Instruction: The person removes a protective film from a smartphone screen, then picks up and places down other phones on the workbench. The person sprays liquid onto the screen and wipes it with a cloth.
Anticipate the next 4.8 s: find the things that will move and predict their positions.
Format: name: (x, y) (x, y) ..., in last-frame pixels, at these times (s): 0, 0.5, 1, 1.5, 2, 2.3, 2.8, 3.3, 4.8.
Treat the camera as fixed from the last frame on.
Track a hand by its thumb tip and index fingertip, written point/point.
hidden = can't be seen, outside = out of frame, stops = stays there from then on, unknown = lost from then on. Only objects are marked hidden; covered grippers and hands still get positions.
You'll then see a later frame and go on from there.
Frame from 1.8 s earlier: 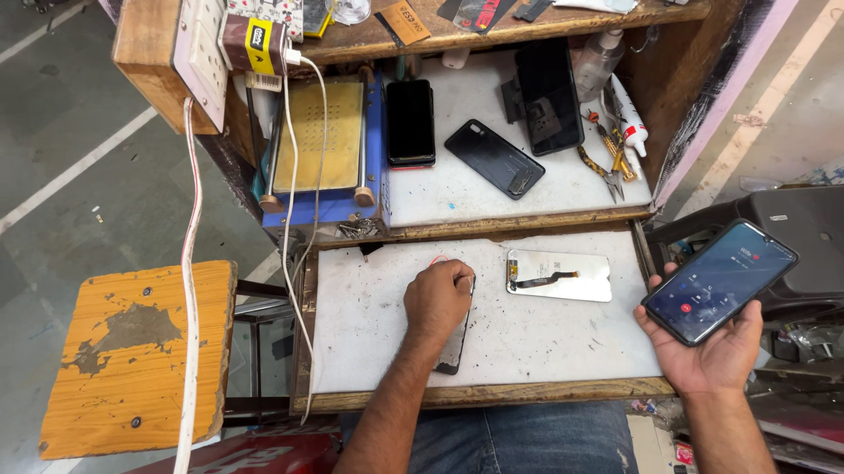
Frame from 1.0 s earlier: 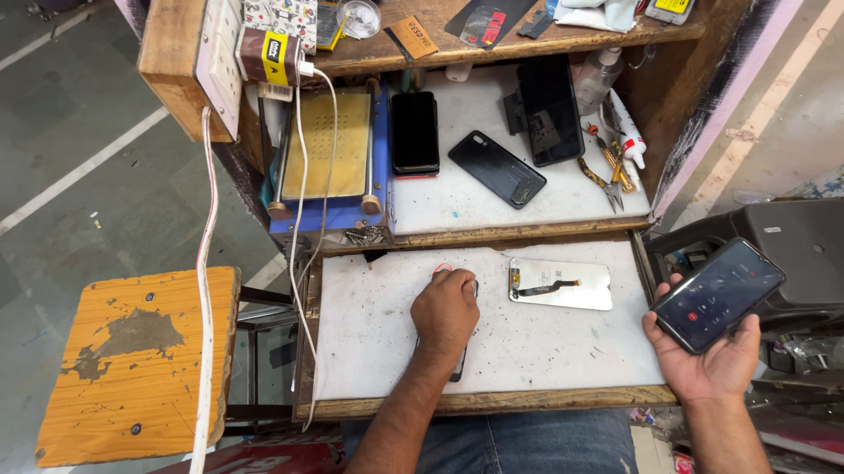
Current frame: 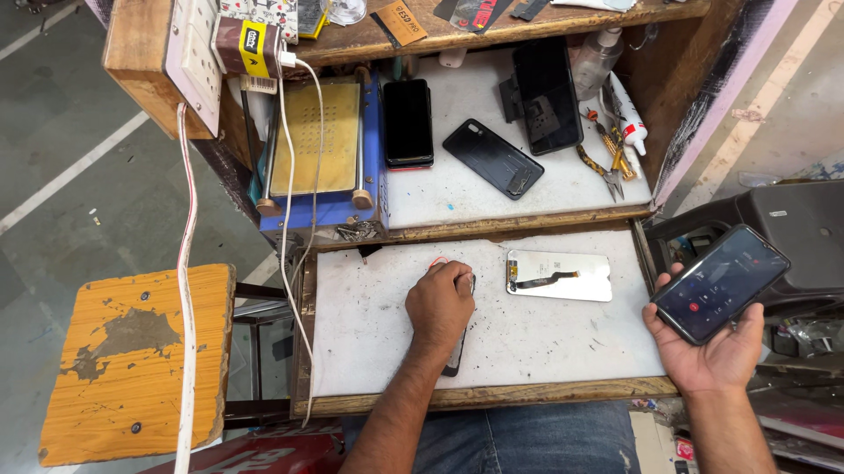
phone body without screen: (454, 332) (451, 332) (451, 329) (449, 329) (428, 320) (426, 320) (443, 321) (439, 320) (447, 316)
left hand: (469, 276)/(466, 274) (470, 277)/(471, 279) (469, 280)/(468, 280) (465, 279)/(467, 275) (476, 290)/(471, 287) (471, 290)/(461, 278) (466, 277)/(460, 285) (471, 289)/(476, 272) (480, 293)/(479, 291)
right hand: (760, 298)/(699, 263) (760, 298)/(691, 256) (758, 295)/(689, 260) (758, 294)/(690, 258) (758, 298)/(694, 267) (759, 299)/(693, 266) (765, 299)/(693, 257) (765, 300)/(694, 263) (680, 323)/(688, 266)

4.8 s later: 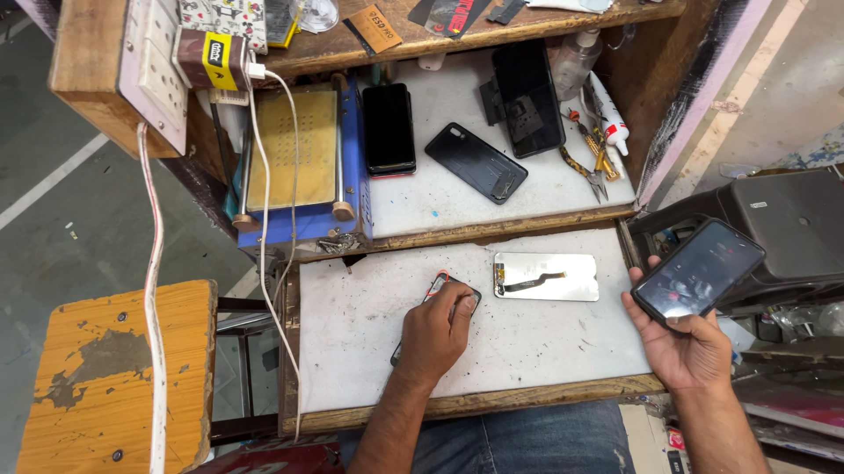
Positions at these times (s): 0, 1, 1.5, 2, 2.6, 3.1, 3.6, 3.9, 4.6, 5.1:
black smartphone in dark case: (698, 274) (435, 110) (438, 97) (440, 104) stops
phone body without screen: (437, 323) (442, 317) (442, 316) (449, 323) (440, 328) (442, 326) (442, 318) (440, 312) (463, 328) (453, 328)
orange rubber band: (440, 275) hidden hidden hidden (437, 286) hidden hidden hidden (468, 273) (468, 273)
left hand: (469, 298)/(468, 295) (471, 286)/(469, 279) (471, 287)/(471, 279) (442, 277)/(441, 266) (418, 317)/(417, 313) (405, 312)/(403, 304) (438, 339)/(432, 330) (444, 339)/(438, 327) (452, 333)/(448, 325) (386, 289)/(385, 284)
right hand: (668, 319)/(674, 262) (444, 69)/(414, 98) (443, 99)/(457, 70) (470, 182)/(458, 163) (453, 296)/(444, 273) (466, 253)/(459, 240) (460, 286)/(464, 268) (463, 286)/(463, 265) (465, 297)/(458, 276) (478, 310)/(467, 280)

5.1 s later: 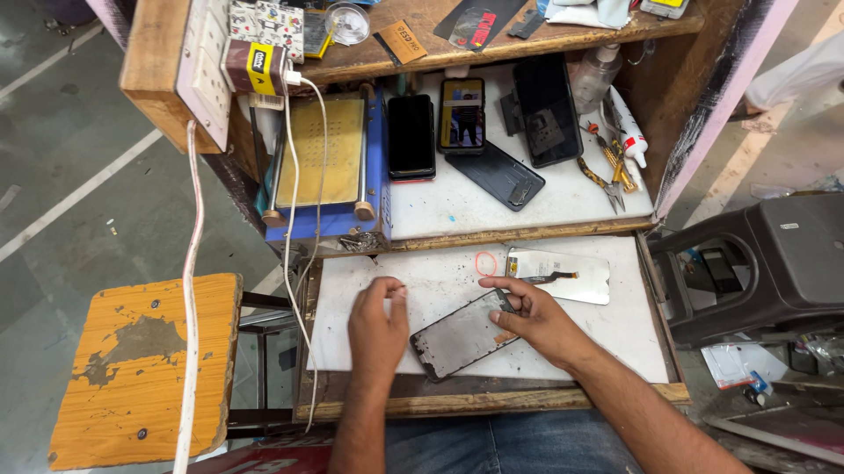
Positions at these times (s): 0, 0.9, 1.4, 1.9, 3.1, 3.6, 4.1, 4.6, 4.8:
black smartphone in dark case: (462, 115) (462, 115) (462, 115) (462, 115) (732, 286) (808, 346) (748, 354) (748, 355) (744, 344)
phone body without screen: (466, 334) (480, 355) (477, 351) (480, 353) (479, 348) stops
light grey wiping cloth: (588, 12) (588, 12) (588, 12) (588, 12) (588, 12) (588, 12) outside (444, 216) (448, 319)
left hand: (402, 292)/(401, 287) (396, 304)/(391, 299) (389, 266)/(388, 271) (491, 397)/(485, 344) (488, 384)/(476, 337) (507, 185)/(496, 171) outside (434, 224)/(411, 213) (462, 322)/(458, 305)
right hand: (491, 318)/(481, 287) (520, 337)/(512, 326) (517, 317)/(513, 302) (496, 183)/(498, 148) (748, 274)/(713, 244) (841, 343)/(790, 308) (787, 353)/(740, 321) (783, 345)/(731, 315) (787, 340)/(727, 305)

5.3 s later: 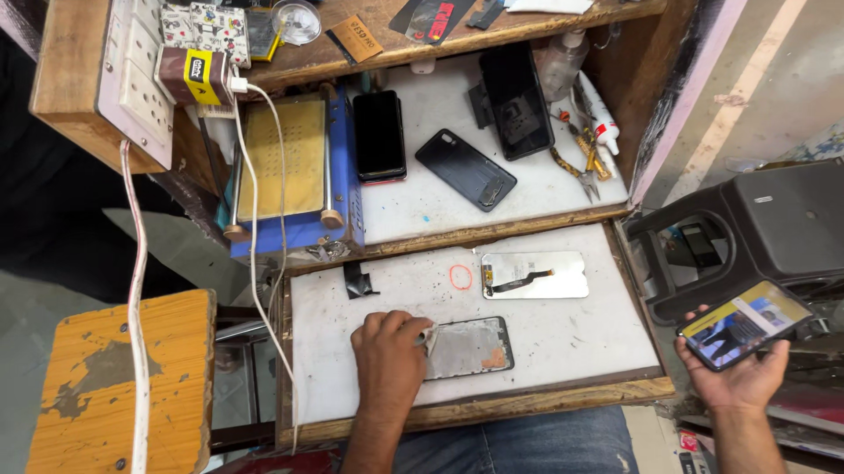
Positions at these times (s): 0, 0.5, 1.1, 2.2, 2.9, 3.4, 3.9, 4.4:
black smartphone in dark case: (745, 325) (735, 322) (731, 326) (742, 246) (597, 280) stops
light grey wiping cloth: (426, 340) (434, 332) (443, 328) (445, 337) (409, 335) stops
smartphone in lavender case: hidden hidden outside outside outside (66, 317) (397, 315) (503, 271)
left hand: (423, 343)/(432, 326) (433, 335)/(441, 320) (450, 331)/(452, 317) (446, 341)/(451, 315) (331, 311)/(320, 299) (108, 354)/(67, 376) (407, 352)/(372, 321) (297, 281)/(266, 262)
right hand: (801, 323)/(722, 281) (791, 316)/(716, 278) (785, 310)/(720, 283) (790, 259)/(717, 230) (625, 261)/(612, 253) (615, 273)/(609, 256) (486, 325)/(459, 296) (537, 245)/(475, 250)

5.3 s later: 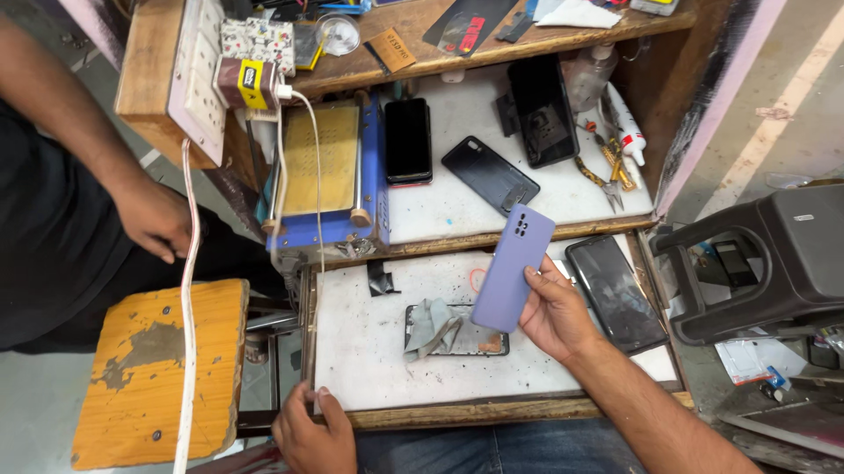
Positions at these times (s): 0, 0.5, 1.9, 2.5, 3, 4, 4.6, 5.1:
smartphone in lavender case: (512, 269) (550, 284) (540, 277) (519, 287) (518, 287) (537, 283) (518, 285) (507, 285)
left hand: (319, 393)/(302, 387) (291, 340)/(274, 325) (335, 320)/(308, 306) (505, 309)/(506, 287) (509, 309)/(508, 288) (399, 390)/(396, 380) (507, 316)/(504, 293) (496, 305)/(491, 290)
right hand: (529, 268)/(514, 245) (592, 244)/(518, 238) (574, 241)/(510, 242) (543, 241)/(472, 261) (540, 243)/(474, 265) (573, 251)/(517, 251) (541, 256)/(485, 270) (532, 263)/(483, 280)

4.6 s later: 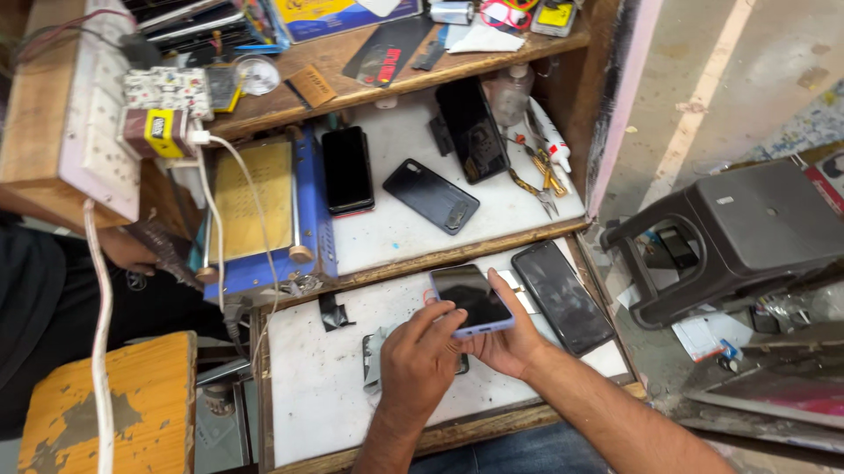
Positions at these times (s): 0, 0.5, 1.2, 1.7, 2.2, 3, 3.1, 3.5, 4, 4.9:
smartphone in lavender case: (471, 300) (460, 303) (454, 307) (446, 319) (448, 322) (444, 326) (444, 327) (450, 326) (438, 334) (438, 328)
left hand: (466, 332)/(460, 310) (454, 322)/(447, 308) (450, 332)/(440, 313) (447, 340)/(436, 323) (450, 346)/(440, 328) (444, 348)/(437, 332) (444, 348)/(438, 332) (456, 354)/(450, 336) (440, 351)/(424, 324) (432, 357)/(423, 331)
right hand: (493, 267)/(441, 288) (485, 275)/(441, 298) (477, 278)/(438, 306) (468, 288)/(430, 327) (468, 291)/(432, 328) (471, 291)/(434, 335) (472, 291)/(435, 337) (469, 297)/(440, 339) (460, 309)/(434, 370) (455, 301)/(426, 347)

